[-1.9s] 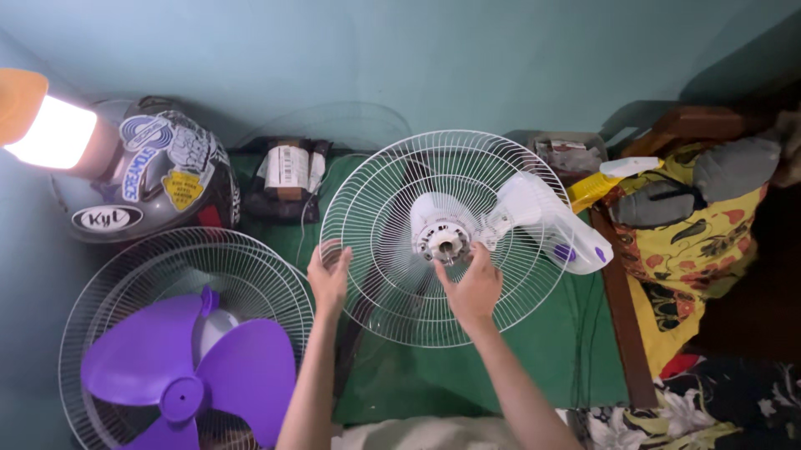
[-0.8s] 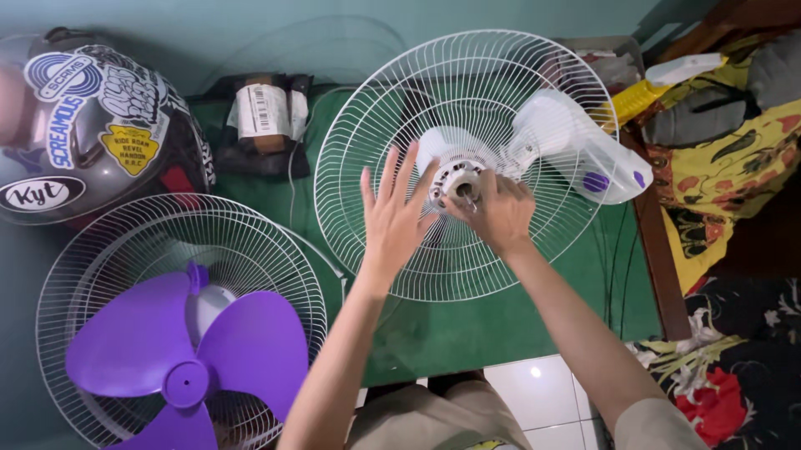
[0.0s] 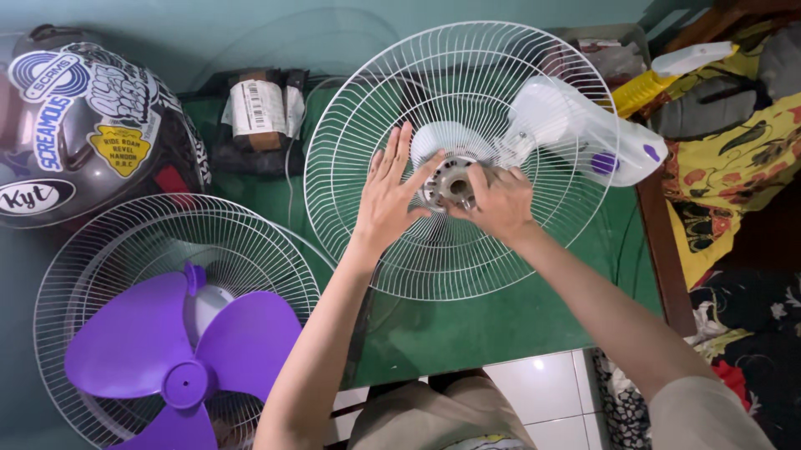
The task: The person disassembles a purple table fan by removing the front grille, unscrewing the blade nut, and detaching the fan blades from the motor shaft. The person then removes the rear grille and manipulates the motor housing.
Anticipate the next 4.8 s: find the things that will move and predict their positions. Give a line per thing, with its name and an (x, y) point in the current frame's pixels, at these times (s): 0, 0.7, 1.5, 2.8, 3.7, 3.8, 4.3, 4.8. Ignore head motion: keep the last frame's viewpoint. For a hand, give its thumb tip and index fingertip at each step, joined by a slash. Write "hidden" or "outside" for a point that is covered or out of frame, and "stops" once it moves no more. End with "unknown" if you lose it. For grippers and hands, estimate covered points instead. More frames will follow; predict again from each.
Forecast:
white wire rear fan grille: (458, 165) (454, 167) (451, 172) (446, 173) (445, 175) (446, 176) (452, 179) (451, 181)
left hand: (426, 215)/(444, 152) (423, 213)/(443, 157) (420, 212)/(433, 192) (434, 205)/(427, 180) (433, 204)/(425, 182) (433, 205)/(426, 183) (379, 171)/(330, 151) (347, 165)/(331, 149)
right hand: (444, 205)/(471, 174) (462, 226)/(492, 204) (475, 225)/(494, 216) (460, 200)/(460, 180) (450, 211)/(482, 192) (450, 215)/(480, 190) (441, 214)/(468, 181) (425, 202)/(468, 178)

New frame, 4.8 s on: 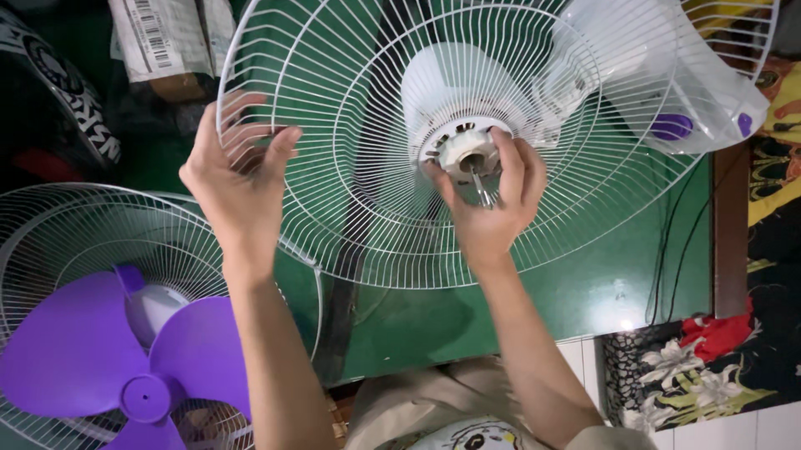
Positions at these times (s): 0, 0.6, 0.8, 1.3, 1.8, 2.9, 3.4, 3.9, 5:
white wire rear fan grille: (471, 130) (473, 119) (476, 116) (471, 119) (469, 124) (478, 120) (473, 109) (469, 110) (466, 123)
white plastic lock nut: (472, 157) (475, 146) (478, 144) (477, 144) (476, 149) (475, 145) (470, 137) (468, 137) (466, 147)
left hand: (298, 127)/(266, 101) (295, 115)/(268, 86) (296, 113)/(271, 81) (290, 113)/(268, 86) (295, 116)/(267, 88) (438, 175)/(461, 96) (435, 172)/(466, 100) (435, 173)/(463, 101) (296, 81)/(179, 27)
right hand: (430, 169)/(499, 137) (443, 165)/(502, 137) (446, 164)/(508, 136) (450, 171)/(516, 145) (471, 201)/(528, 159) (449, 171)/(503, 129) (441, 156)/(496, 108) (437, 159)/(490, 110) (447, 165)/(479, 120)

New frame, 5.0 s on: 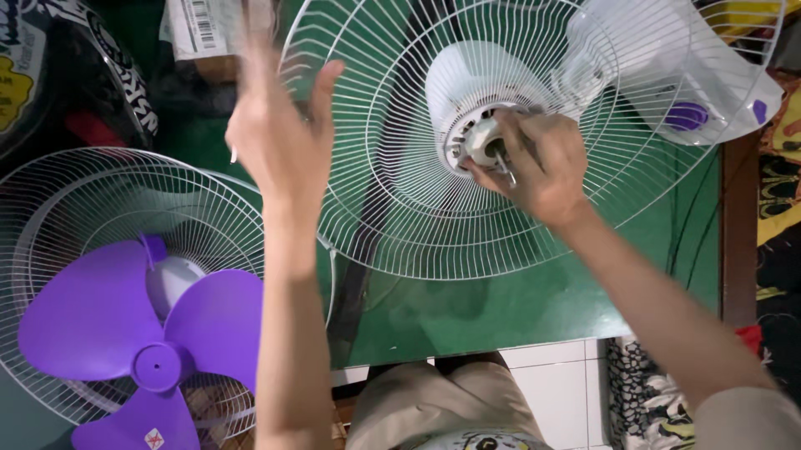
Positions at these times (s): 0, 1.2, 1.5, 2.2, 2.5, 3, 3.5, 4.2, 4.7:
white wire rear fan grille: (491, 120) (483, 117) (484, 119) (480, 115) (468, 121) (451, 116) (454, 108) (462, 126) (462, 126)
white plastic lock nut: (489, 143) (485, 148) (484, 153) (482, 149) (470, 155) (440, 174) (433, 174) (443, 176) (454, 165)
white fan motor and base: (474, 79) (474, 79) (474, 79) (474, 79) (474, 79) (391, 143) (409, 136) (398, 147) (395, 139)
left hand: (345, 64)/(254, 5) (332, 51)/(290, 30) (330, 58)/(290, 34) (317, 60)/(263, 31) (406, 182)/(357, 158) (396, 266)/(354, 279) (354, 248)/(314, 246) (504, 177)/(366, 183) (509, 177)/(373, 176)
right hand: (469, 160)/(504, 116) (474, 163)/(520, 128) (474, 173)/(522, 136) (491, 164)/(521, 114) (495, 175)/(502, 121) (464, 188)/(435, 143) (446, 200)/(439, 151) (458, 195)/(431, 148) (467, 178)/(455, 146)

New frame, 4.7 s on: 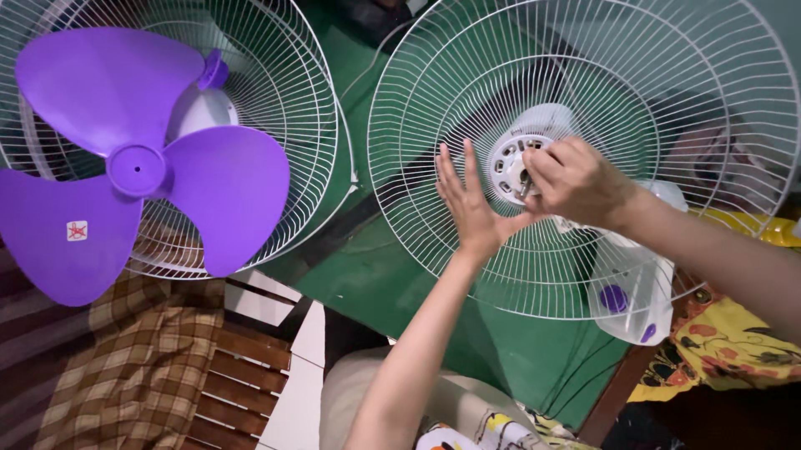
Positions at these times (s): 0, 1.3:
left hand: (544, 212)/(461, 143) (526, 206)/(520, 158)
right hand: (529, 190)/(539, 163) (547, 203)/(555, 164)

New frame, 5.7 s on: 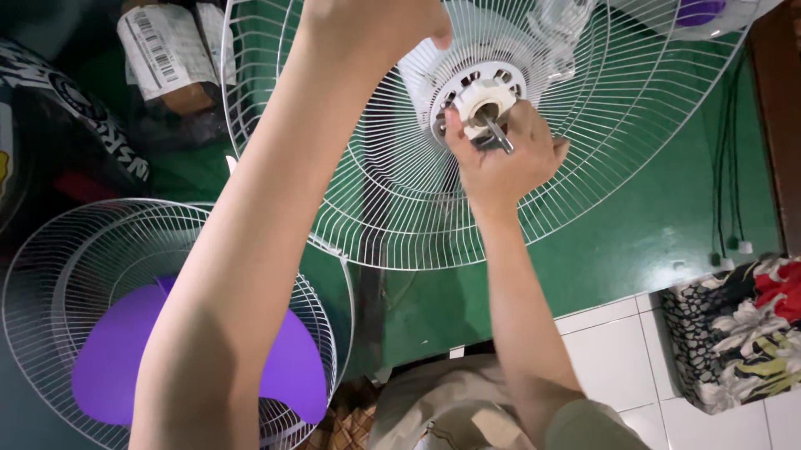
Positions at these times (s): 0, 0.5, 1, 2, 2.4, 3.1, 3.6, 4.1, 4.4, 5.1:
white wire rear fan grille: (481, 85) (478, 84) (475, 82) (498, 87) (498, 87) (498, 87) (496, 94) (495, 100) (492, 100) (487, 100)
white plastic lock nut: (486, 109) (489, 110) (478, 107) (502, 112) (500, 112) (501, 112) (490, 115) (489, 120) stops
right hand: (446, 107)/(494, 127) (445, 121)/(507, 127) (434, 115)/(491, 127) (490, 150)/(525, 124) (488, 152)/(530, 129) (455, 130)/(533, 88) (446, 117)/(512, 126) (449, 126)/(508, 133) (447, 133)/(510, 134) (447, 135)/(527, 102)

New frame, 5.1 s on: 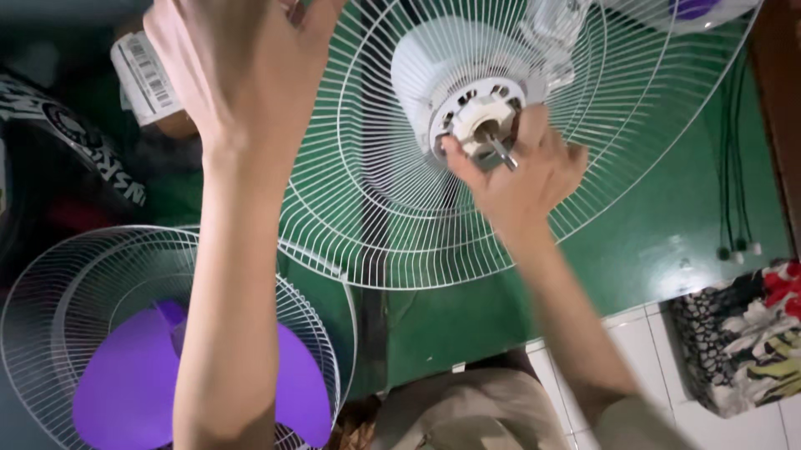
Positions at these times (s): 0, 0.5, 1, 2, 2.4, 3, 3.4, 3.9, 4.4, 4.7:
white wire rear fan grille: (481, 103) (488, 101) (479, 96) (457, 116) (447, 125) stops
white plastic lock nut: (486, 125) (492, 121) (484, 119) (483, 117) (488, 126) (473, 131) (471, 135) (467, 141) (458, 129) (458, 131)
left hand: outside/(275, 19) outside/(279, 39) outside/(262, 34) unknown
right hand: (444, 138)/(526, 99) (454, 130)/(509, 141) (450, 139)/(518, 134) (475, 150)/(519, 100) (460, 159)/(514, 102) (504, 140)/(483, 102) (484, 169)/(518, 80) (484, 165)/(486, 105) (508, 119)/(467, 98) (481, 165)/(488, 83)

